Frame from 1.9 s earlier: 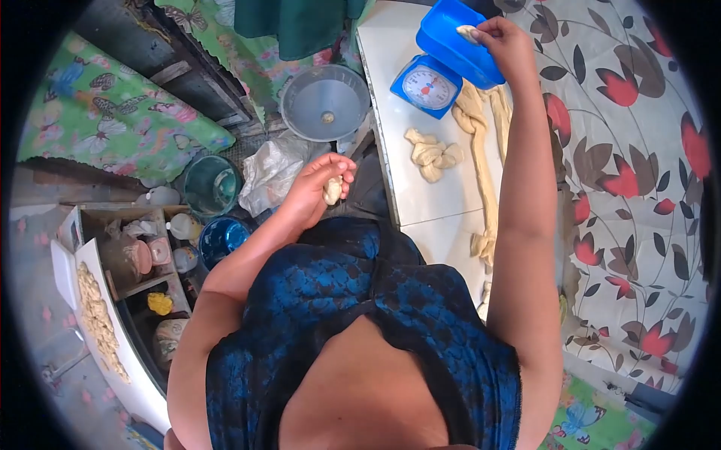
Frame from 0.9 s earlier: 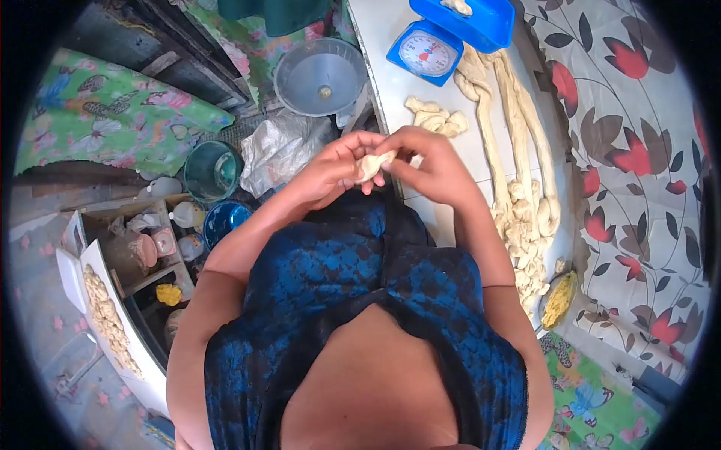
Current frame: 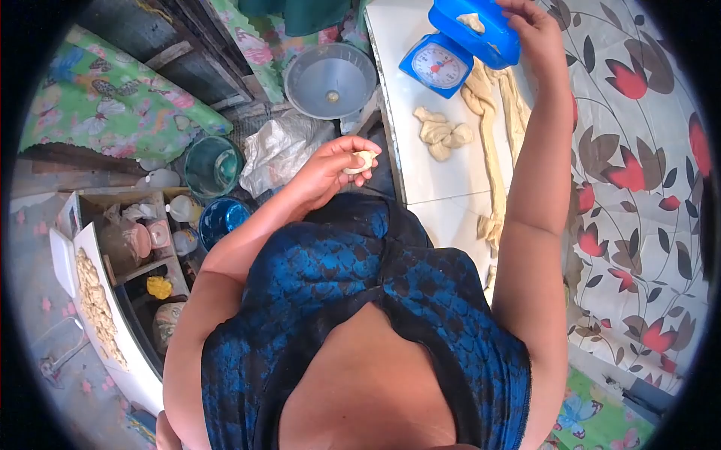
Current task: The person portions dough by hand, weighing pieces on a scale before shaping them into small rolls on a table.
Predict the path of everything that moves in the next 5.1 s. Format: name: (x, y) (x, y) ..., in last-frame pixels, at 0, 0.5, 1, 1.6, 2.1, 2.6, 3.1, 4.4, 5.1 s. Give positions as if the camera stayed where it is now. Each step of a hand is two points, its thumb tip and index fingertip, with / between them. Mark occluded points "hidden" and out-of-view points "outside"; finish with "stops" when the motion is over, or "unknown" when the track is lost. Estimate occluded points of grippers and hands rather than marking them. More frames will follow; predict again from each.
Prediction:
small lump of dough: (362, 162) hidden hidden (357, 159) (371, 167) (368, 167) (371, 168) (388, 182) (391, 177)
pale dough piece: (471, 22) (471, 22) (472, 25) (559, 71) (503, 197) (553, 224) hidden hidden hidden
right hand: (513, 22)/(501, 9) (527, 20)/(517, 3) (488, 46)/(457, 18) (561, 93)/(559, 64) (506, 199)/(511, 186) (556, 220)/(554, 213) (479, 152)/(488, 139) (519, 11)/(516, 4) (393, 187)/(380, 166)

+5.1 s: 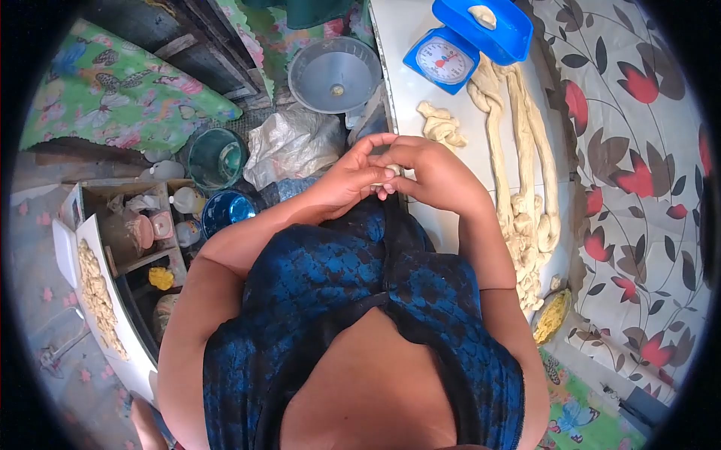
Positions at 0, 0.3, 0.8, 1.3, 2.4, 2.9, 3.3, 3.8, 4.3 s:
rounded dough piece: (482, 16) (482, 16) (477, 12) (559, 186) hidden hidden hidden hidden hidden
curved dough piece: (456, 139) (456, 139) (456, 139) (456, 139) (514, 96) (484, 17) (489, 21) stops
left hand: (394, 169)/(398, 142) (393, 178)/(403, 165) (386, 177)/(396, 170) (388, 176)/(398, 170) (382, 170)/(392, 165) (383, 166)/(393, 161) (391, 165)/(400, 160) (403, 168)/(411, 149) (389, 164)/(393, 161)
right hand: (393, 183)/(380, 162) (491, 55)/(494, 40) (477, 15)/outside (559, 146)/(561, 138) (520, 108)/(516, 90) (502, 10)/(498, 3) (536, 33)/(535, 22) (408, 176)/(398, 156) (512, 88)/(516, 82)

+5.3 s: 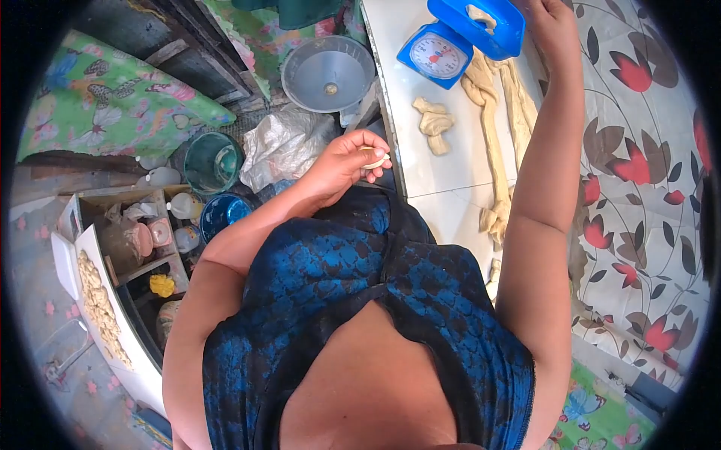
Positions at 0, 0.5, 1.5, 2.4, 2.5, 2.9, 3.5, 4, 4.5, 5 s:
curved dough piece: (482, 17) (481, 16) (480, 1) (467, 15) (467, 15) (467, 15) (469, 14) hidden hidden hidden
stubby dough piece: (438, 144) (438, 144) (438, 144) (438, 144) (438, 144) (438, 144) (438, 144) (438, 144) (439, 154) (499, 15)
right hand: outside (498, 42)/outside (483, 6)/outside (490, 0)/outside (488, 2)/outside (483, 11)/outside (479, 19)/(466, 9) (626, 130)/(615, 120) (436, 160)/(442, 141) (502, 13)/outside

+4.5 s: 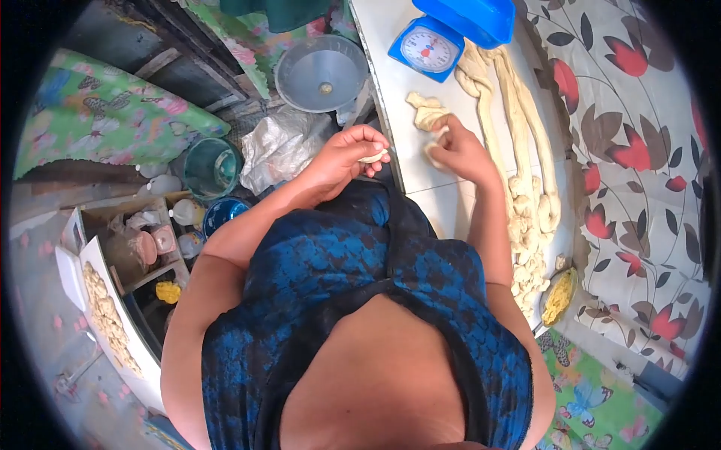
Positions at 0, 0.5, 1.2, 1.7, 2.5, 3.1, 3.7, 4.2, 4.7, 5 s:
stubby dough piece: (435, 148) (487, 5) (462, 5) (462, 5) (462, 5) (462, 5) (461, 3) outside (513, 22) (515, 96)
left hand: (379, 145)/(384, 147) (366, 153)/(379, 135) (375, 148)/(383, 141) (374, 149)/(383, 147) (379, 163)/(380, 166) (375, 155)/(376, 159) stops
right hand: (432, 155)/(437, 136) (491, 3)/outside (388, 155)/(371, 127) (389, 160)/(382, 150) (501, 4)/(500, 2) outside (465, 15)/outside outside (519, 35)/(518, 7) (518, 99)/(525, 90)

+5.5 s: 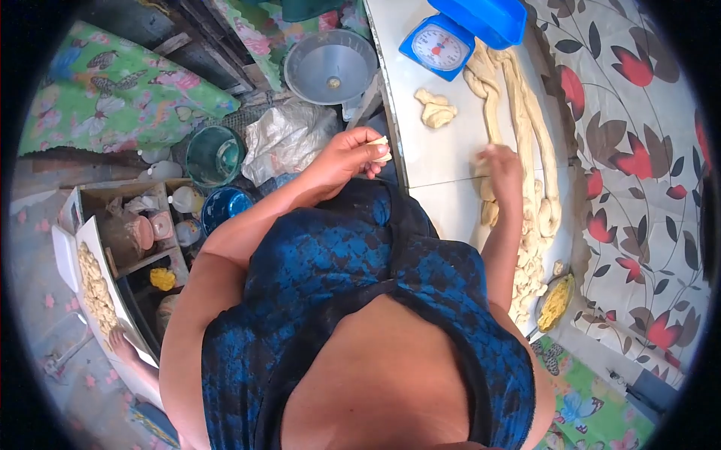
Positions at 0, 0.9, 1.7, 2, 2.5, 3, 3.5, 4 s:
small lump of dough: (381, 148) (374, 144) (379, 146) (379, 145) (381, 151) (355, 140) (362, 145) (367, 145)
stubby dough piece: (482, 164) (472, 176) stops
folded dough piece: (438, 116) (531, 15) (476, 3) stops
left hand: (385, 147)/(386, 152) (373, 140)/(378, 149) (378, 144)/(382, 138) (377, 139)/(380, 139) (375, 148)/(375, 146) (356, 138)/(356, 138) (361, 142)/(361, 144) (367, 142)/(366, 144)
right hand: (494, 147)/(489, 147) (536, 18)/(537, 7) (454, 45)/(451, 29) (377, 159)/(371, 135) (390, 154)/(384, 144) (555, 38)/(564, 26) (493, 0)/outside (492, 2)/outside

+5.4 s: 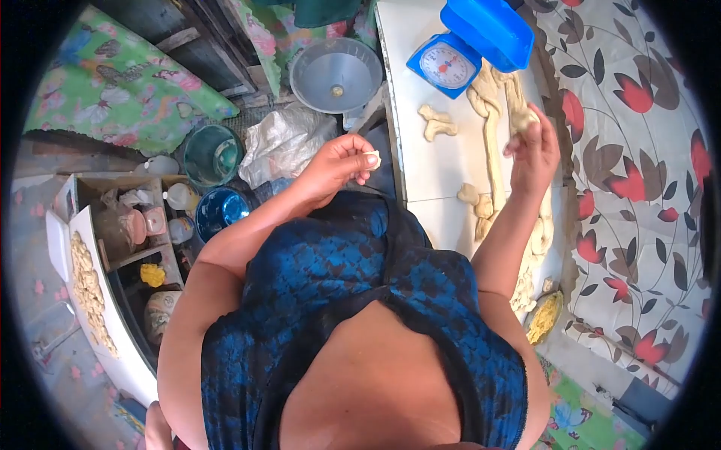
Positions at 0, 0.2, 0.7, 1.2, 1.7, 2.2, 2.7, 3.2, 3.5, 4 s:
small lump of dough: hidden (368, 160) (339, 158) (370, 171) (382, 152) (383, 156) (390, 160) (390, 163) (389, 157) (378, 141)
folded dough piece: (523, 119) (498, 167) (488, 173) (479, 179) stops
elongated dough piece: (439, 128) (439, 128) (434, 134) (507, 7) (485, 25) stops
right hand: (533, 123)/(525, 109) (499, 157)/(497, 151) (452, 145)/(458, 118) (524, 10)/(522, 1) (504, 18)/(504, 14) (523, 68)/(526, 58) (559, 105)/(560, 99) (399, 170)/(394, 143) (400, 164)/(397, 152) (522, 28)/(524, 24)

